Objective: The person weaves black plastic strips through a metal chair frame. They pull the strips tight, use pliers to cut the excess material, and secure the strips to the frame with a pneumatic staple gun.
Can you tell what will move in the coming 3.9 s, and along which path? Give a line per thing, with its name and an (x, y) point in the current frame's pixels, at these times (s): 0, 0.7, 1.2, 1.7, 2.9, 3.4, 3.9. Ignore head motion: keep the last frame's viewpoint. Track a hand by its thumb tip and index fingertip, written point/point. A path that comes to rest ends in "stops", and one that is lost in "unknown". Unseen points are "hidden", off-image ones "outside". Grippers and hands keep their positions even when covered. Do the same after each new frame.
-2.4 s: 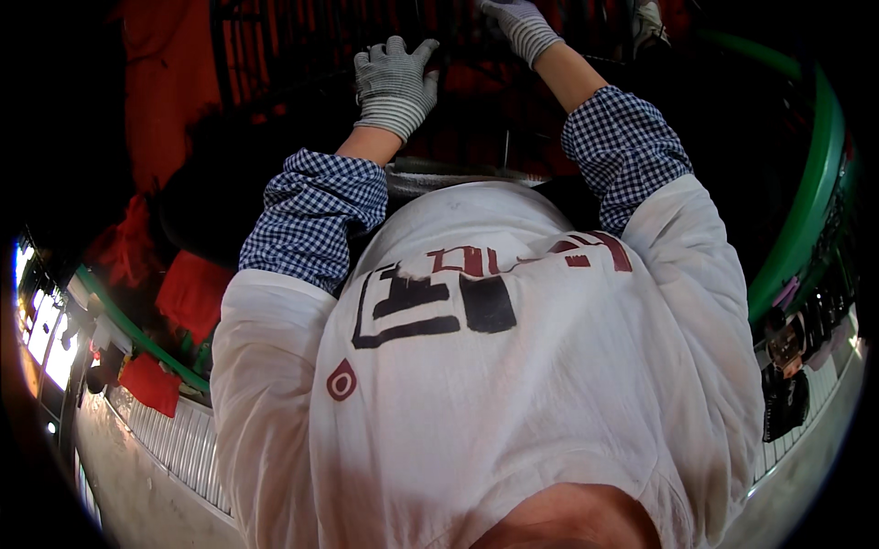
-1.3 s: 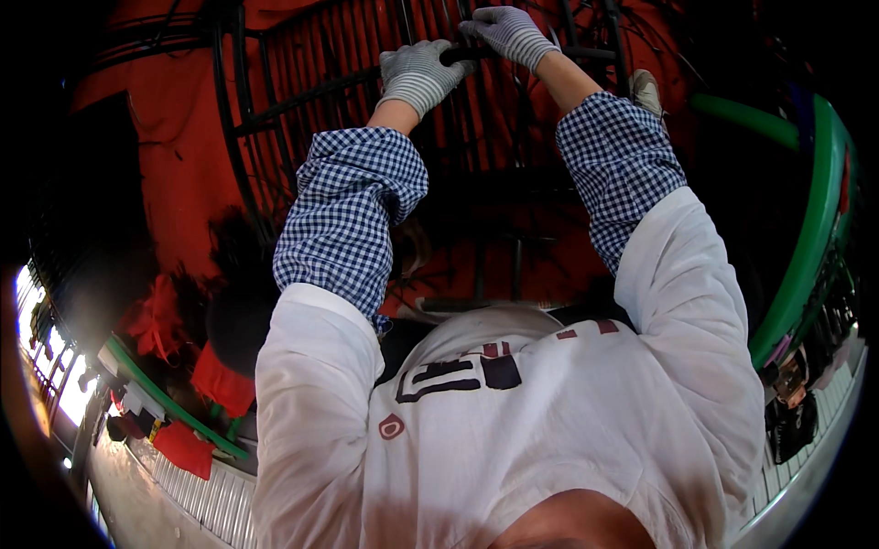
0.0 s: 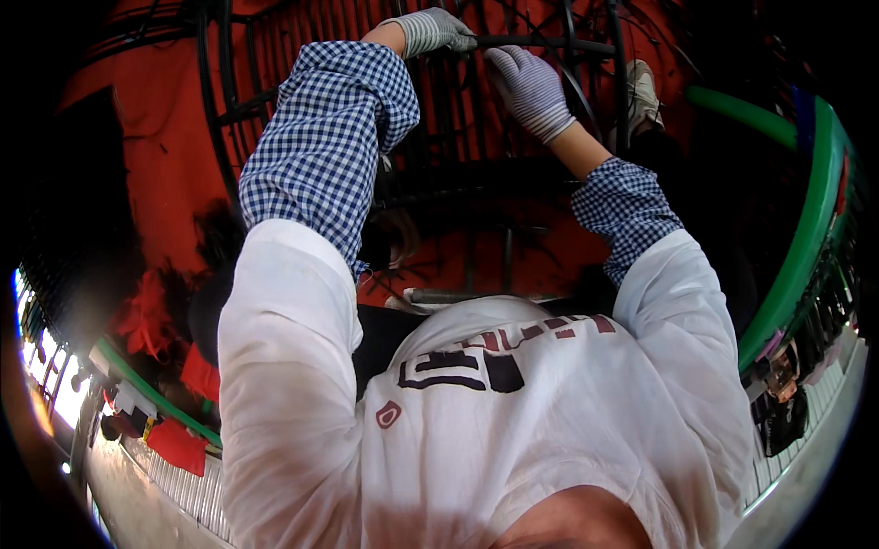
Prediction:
short black plastic strip: (479, 44) (465, 57) (463, 38) (465, 11) (466, 43) (472, 46) (462, 25)
left hand: (466, 43)/(462, 41) (466, 41)/(460, 41) (457, 39)/(456, 41) (442, 21)/(440, 18) (465, 41)/(467, 42) (469, 39)/(471, 41) (449, 9)/(449, 20)
right hand: (491, 60)/(485, 42) (470, 72)/(466, 62) (484, 46)/(466, 31) (453, 15)/(456, 16) (469, 64)/(459, 46) (478, 61)/(473, 45) (482, 15)/(482, 17)

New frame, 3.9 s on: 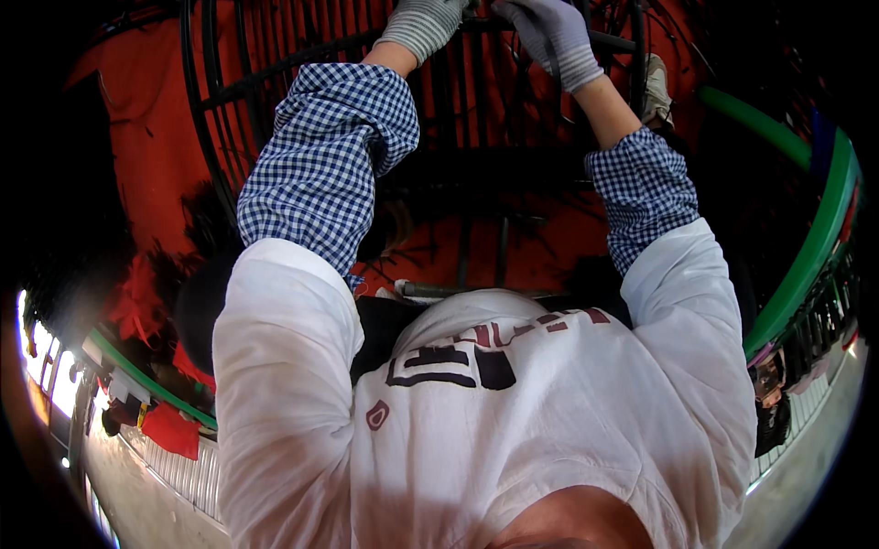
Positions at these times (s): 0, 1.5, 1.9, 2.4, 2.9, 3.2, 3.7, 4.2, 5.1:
black metal chair frame: (433, 85) (436, 81) (432, 81) (438, 83) (442, 82) (442, 81) (437, 74) (445, 63) (465, 54)
short black plastic strip: (481, 11) (491, 30) (501, 20) (501, 21) (501, 22) (497, 22) (490, 21) (501, 17) hidden
left hand: outside/(466, 4) (490, 28)/(488, 28) (486, 22)/(489, 23) (505, 28)/(477, 16) (501, 8)/(481, 14) (500, 1)/(482, 13) outside/(481, 7) outside/(481, 1) outside
right hand: (504, 3)/(504, 5) (514, 52)/(490, 34) (521, 25)/(516, 21) outside (513, 31)/(513, 32) (481, 24)/(478, 28) (490, 45)/(497, 28) (529, 35)/(523, 21) (731, 360)/(734, 365)

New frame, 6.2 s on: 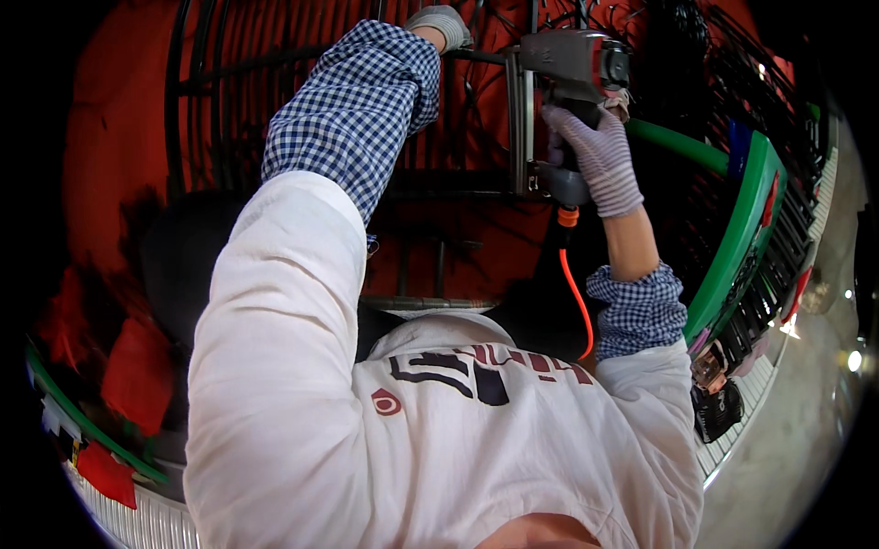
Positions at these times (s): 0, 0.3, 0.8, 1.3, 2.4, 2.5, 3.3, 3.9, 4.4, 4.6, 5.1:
black metal chair frame: (398, 110) (393, 112) (392, 114) (411, 101) (438, 77) (429, 85) (442, 106) (442, 100) (442, 100) (442, 105) (482, 98)
pneumatic staple gun: (560, 96) (525, 89) (523, 88) (592, 103) hidden hidden hidden hidden hidden hidden (694, 363)
pink-handled cutting pliers: (698, 340) (698, 340) (698, 340) (698, 340) (695, 311) (691, 305) (538, 78) (492, 63) (730, 171) (716, 224) (660, 193)
short black plastic strip: (471, 41) (472, 48) (476, 48) (475, 39) hidden hidden (456, 31) (469, 34) hidden hidden hidden
left hand: (463, 35)/(438, 43) (459, 34)/(436, 40) (456, 31)/(441, 46) (471, 17)/(458, 19) (404, 23)/(394, 12) (388, 25)/(396, 12) (463, 11)/(460, 9) (472, 19)/(462, 17) outside (441, 33)/(419, 35) (421, 29)/(411, 19)
right hand: (548, 109)/(550, 112) (510, 101)/(518, 107) (509, 97)/(518, 106) (568, 107)/(569, 121) (692, 325)/(708, 330) (695, 305)/(704, 299) (550, 101)/(558, 68) (498, 74)/(497, 44) (722, 152)/(736, 147) (743, 259)/(744, 261) (734, 217)/(738, 212)

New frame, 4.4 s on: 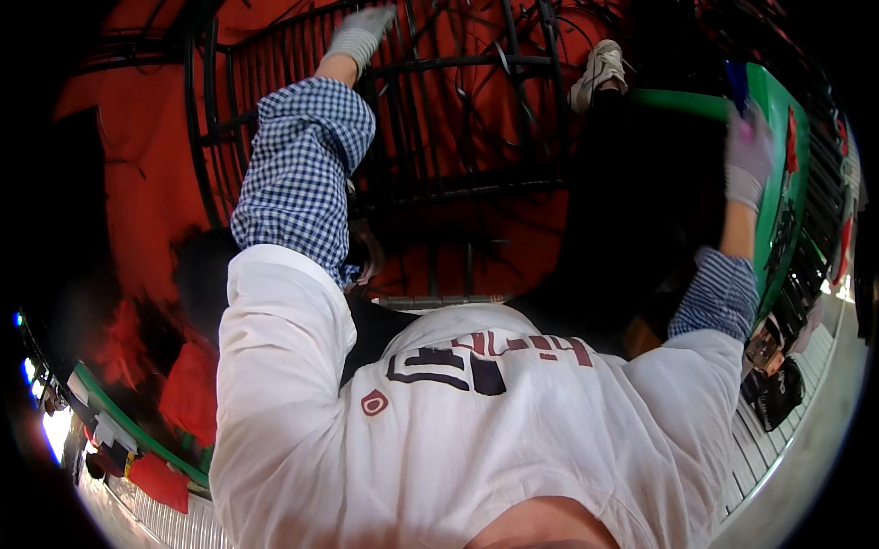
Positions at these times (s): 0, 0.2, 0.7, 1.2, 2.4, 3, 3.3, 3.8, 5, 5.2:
black metal chair frame: (391, 117) (402, 118) (439, 103) (464, 81) (437, 106) (385, 227) (270, 195) (181, 359) outside outside
pink-handled cutting pliers: (746, 130) (748, 197) (685, 172) (627, 155) (790, 272) (785, 283) stops
long black plastic strip: hidden hidden hidden hidden hidden hidden hidden hidden (423, 170) (400, 186)
left hand: (381, 14)/(369, 19) (421, 49)/(405, 54) (401, 49)/(392, 41) (384, 61)/(377, 55) (423, 41)/(391, 51) (458, 150)/(424, 133) (452, 190)/(420, 158) (390, 121)/(374, 107) (370, 223)/(359, 200) (366, 214)/(364, 180)
right hand: (728, 108)/(742, 99) (781, 231)/(783, 233) (759, 182)/(762, 175) (632, 152)/(639, 150) (779, 255)/(792, 252) outside outside outside (392, 208)/(396, 164) (394, 191)/(395, 159)

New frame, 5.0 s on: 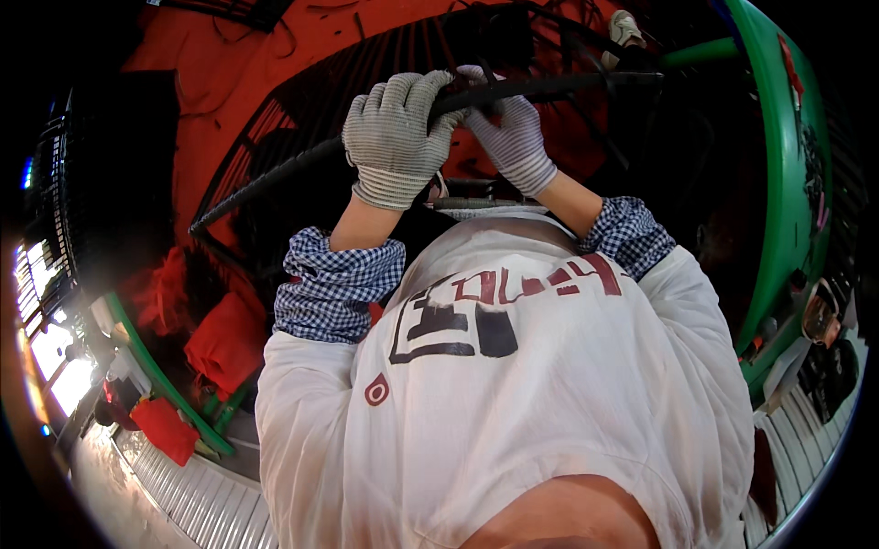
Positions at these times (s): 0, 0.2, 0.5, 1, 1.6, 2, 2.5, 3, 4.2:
black metal chair frame: (398, 117) (396, 113) (397, 70) (408, 42) (412, 84) (412, 130) (420, 141) (414, 146) (406, 142)
long black plastic strip: (483, 80) (467, 95) (499, 70) (569, 93) (501, 125) (486, 129) (491, 150) (532, 165) (450, 86)
left hand: (445, 109)/(439, 78) (442, 101)/(444, 63) (430, 8)/outside outside (461, 59)/(460, 27) (463, 113)/(467, 84) (468, 119)/(471, 95) (477, 115)/(462, 89) (494, 130)/(488, 100)
right hand: (461, 110)/(464, 75) (462, 99)/(463, 74) (525, 121)/(517, 129) (650, 311)/(648, 317) (513, 105)/(512, 71) (499, 147)/(489, 162) (506, 134)/(500, 106) (505, 129)/(496, 119) (560, 94)/(544, 77)

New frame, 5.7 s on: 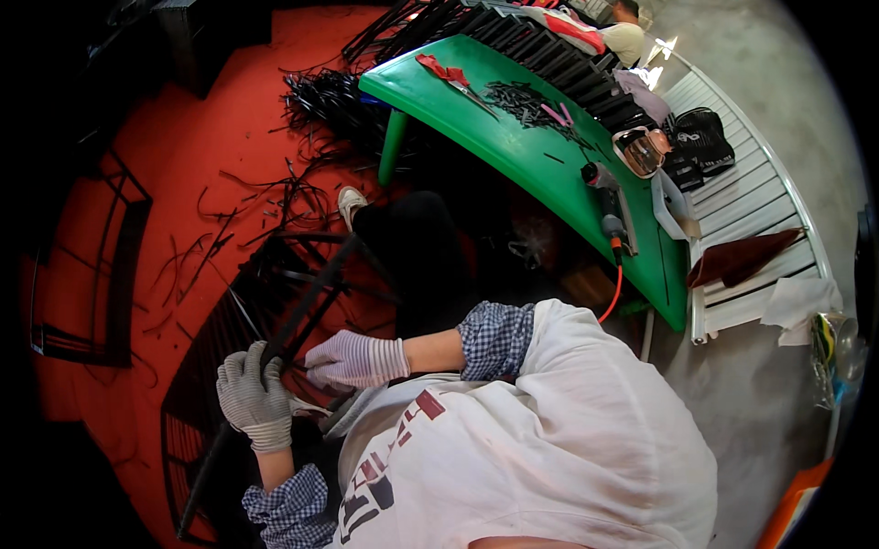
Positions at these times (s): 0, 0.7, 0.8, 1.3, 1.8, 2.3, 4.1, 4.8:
black metal chair frame: (261, 350) (243, 386) (238, 375) (255, 393) (260, 401) (261, 403) (263, 401) (265, 396)
long black plastic strip: (295, 362) (363, 291) (380, 290) (346, 346) (337, 343) (333, 328) (281, 360) (304, 359)
left hand: (274, 362)/(259, 343) (257, 328)/(238, 318) (253, 317)/(234, 307) (282, 351)/(264, 340) (287, 358)/(262, 348) (296, 363)/(269, 350) (306, 354)/(287, 344) (297, 365)/(283, 351)
right hand: (311, 372)/(314, 375) (545, 245)/(546, 247) (606, 290)/(612, 286) (327, 334)/(302, 323) (292, 352)/(283, 344) (282, 341)/(279, 340) (284, 388)/(293, 385) (313, 361)/(316, 369)

